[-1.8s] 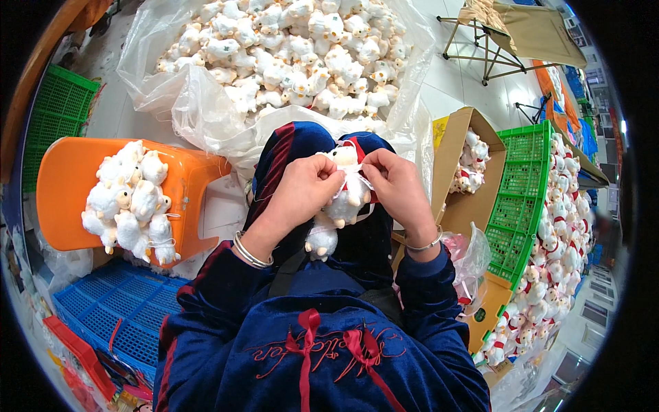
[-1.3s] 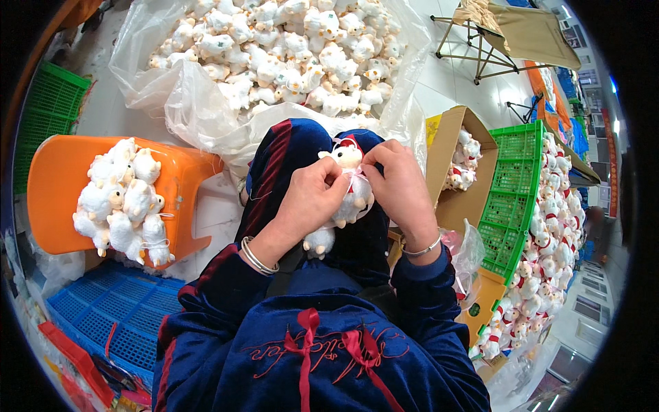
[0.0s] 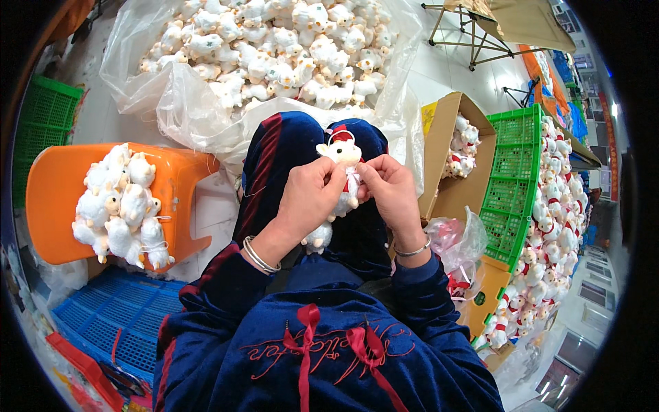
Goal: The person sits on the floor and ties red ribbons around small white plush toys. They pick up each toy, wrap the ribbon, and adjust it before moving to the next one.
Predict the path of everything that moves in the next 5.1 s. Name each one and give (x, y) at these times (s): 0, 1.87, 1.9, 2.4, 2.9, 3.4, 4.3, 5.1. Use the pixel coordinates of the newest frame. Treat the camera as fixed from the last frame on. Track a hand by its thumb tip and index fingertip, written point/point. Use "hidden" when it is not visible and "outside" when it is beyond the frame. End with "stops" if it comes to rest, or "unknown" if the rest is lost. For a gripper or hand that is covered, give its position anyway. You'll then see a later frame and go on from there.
left hand: (342, 169)/(335, 180) (338, 176)/(323, 186) (340, 179)/(325, 187) (333, 185)/(330, 180) (333, 195)/(338, 182) (335, 208)/(338, 199) (341, 174)/(333, 184) (337, 187)/(330, 196)
right hand: (359, 164)/(359, 172) (346, 172)/(343, 169) (346, 172)/(343, 169) (345, 173)/(343, 170) (349, 172)/(347, 169) (355, 166)/(352, 171) (356, 170)/(352, 171) (368, 163)/(361, 175)

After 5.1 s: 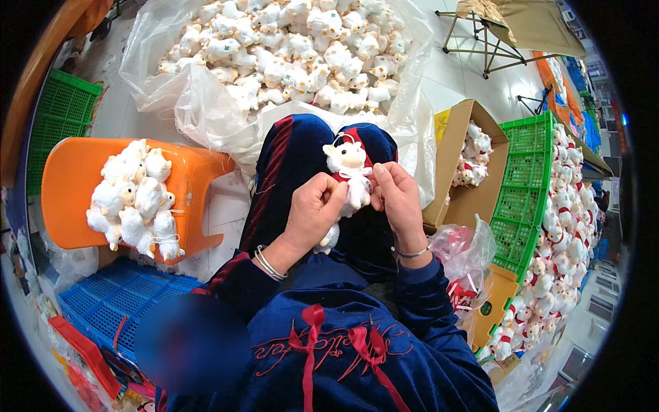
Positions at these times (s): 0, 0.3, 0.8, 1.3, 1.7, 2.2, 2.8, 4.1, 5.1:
white plush toy: (350, 176) (350, 175) (345, 179) (348, 191) (352, 196) (354, 190) hidden hidden hidden
white plush toy: (327, 239) (327, 239) (327, 239) (327, 239) (327, 239) (327, 239) (327, 239) (327, 239) (320, 216)
red cape with pale ribbon: (353, 176) (352, 178) (348, 190) (352, 206) (352, 212) (355, 207) hidden hidden hidden
red cape with pale ribbon: (352, 136) (352, 136) (352, 136) (352, 136) (352, 136) (352, 136) (352, 136) (364, 181) (290, 150)
left hand: (345, 188)/(337, 197) (351, 202)/(332, 178) (353, 214)/(337, 175) (357, 227)/(339, 184) (358, 224)/(343, 185) (361, 225)/(344, 190) (323, 195)/(327, 173) (354, 187)/(361, 176) (276, 159)/(279, 160)
right hand: (376, 166)/(369, 177) (383, 179)/(370, 187) (374, 191)/(366, 190) (384, 206)/(383, 201) (372, 227)/(373, 195) (365, 223)/(368, 188) (465, 212)/(484, 201) (376, 185)/(374, 180) (314, 207)/(337, 182)

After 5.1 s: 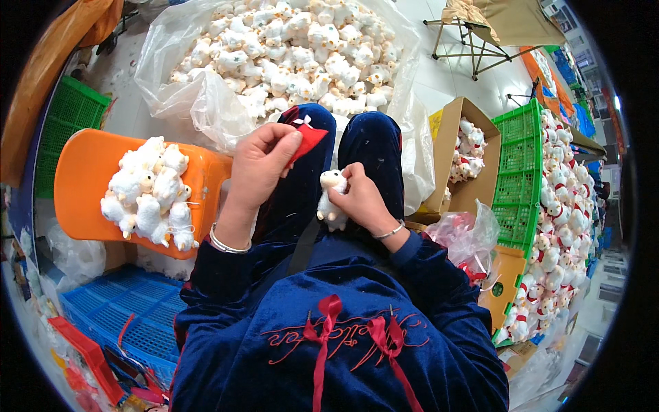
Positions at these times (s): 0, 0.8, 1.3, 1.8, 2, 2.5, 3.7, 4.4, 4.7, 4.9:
white plush toy: (333, 200) (360, 197) (349, 206) (350, 210) (347, 213) (353, 211) (357, 208) (351, 210) stops
red cape with pale ribbon: (305, 139) (336, 168) hidden hidden hidden hidden hidden hidden hidden hidden
left hand: (297, 135)/(299, 139) (344, 194)/(348, 188) (359, 213)/(358, 190) (358, 217)/(353, 202) (356, 220)/(349, 207) (358, 221)/(345, 214) (352, 212)/(342, 214) (348, 197)/(340, 197) (349, 191)/(340, 193) (346, 190)/(338, 192)
right hand: (326, 194)/(345, 172) (353, 207)/(353, 164) (370, 180)/(357, 155) (361, 202)/(356, 194) (359, 207)/(356, 201) (363, 214)/(362, 208) (360, 213)/(364, 205) (358, 195)/(363, 196) stops

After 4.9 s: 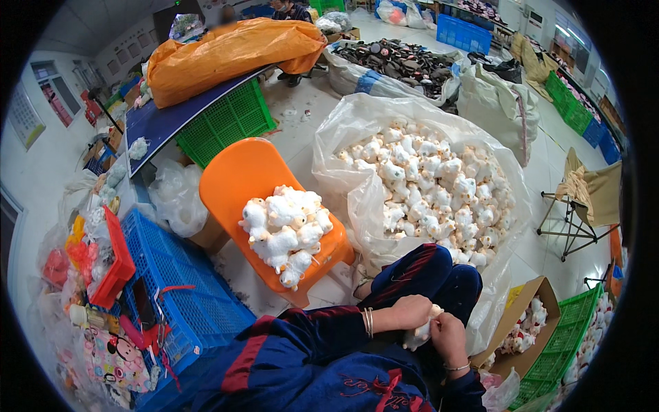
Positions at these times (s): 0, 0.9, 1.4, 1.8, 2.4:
white plush toy: (420, 330) (417, 326) (413, 338) stops
right hand: (432, 322)/(434, 324) (428, 318)/(432, 319) (424, 327)/(425, 326) (423, 323)/(420, 317) (422, 326)/(418, 325)

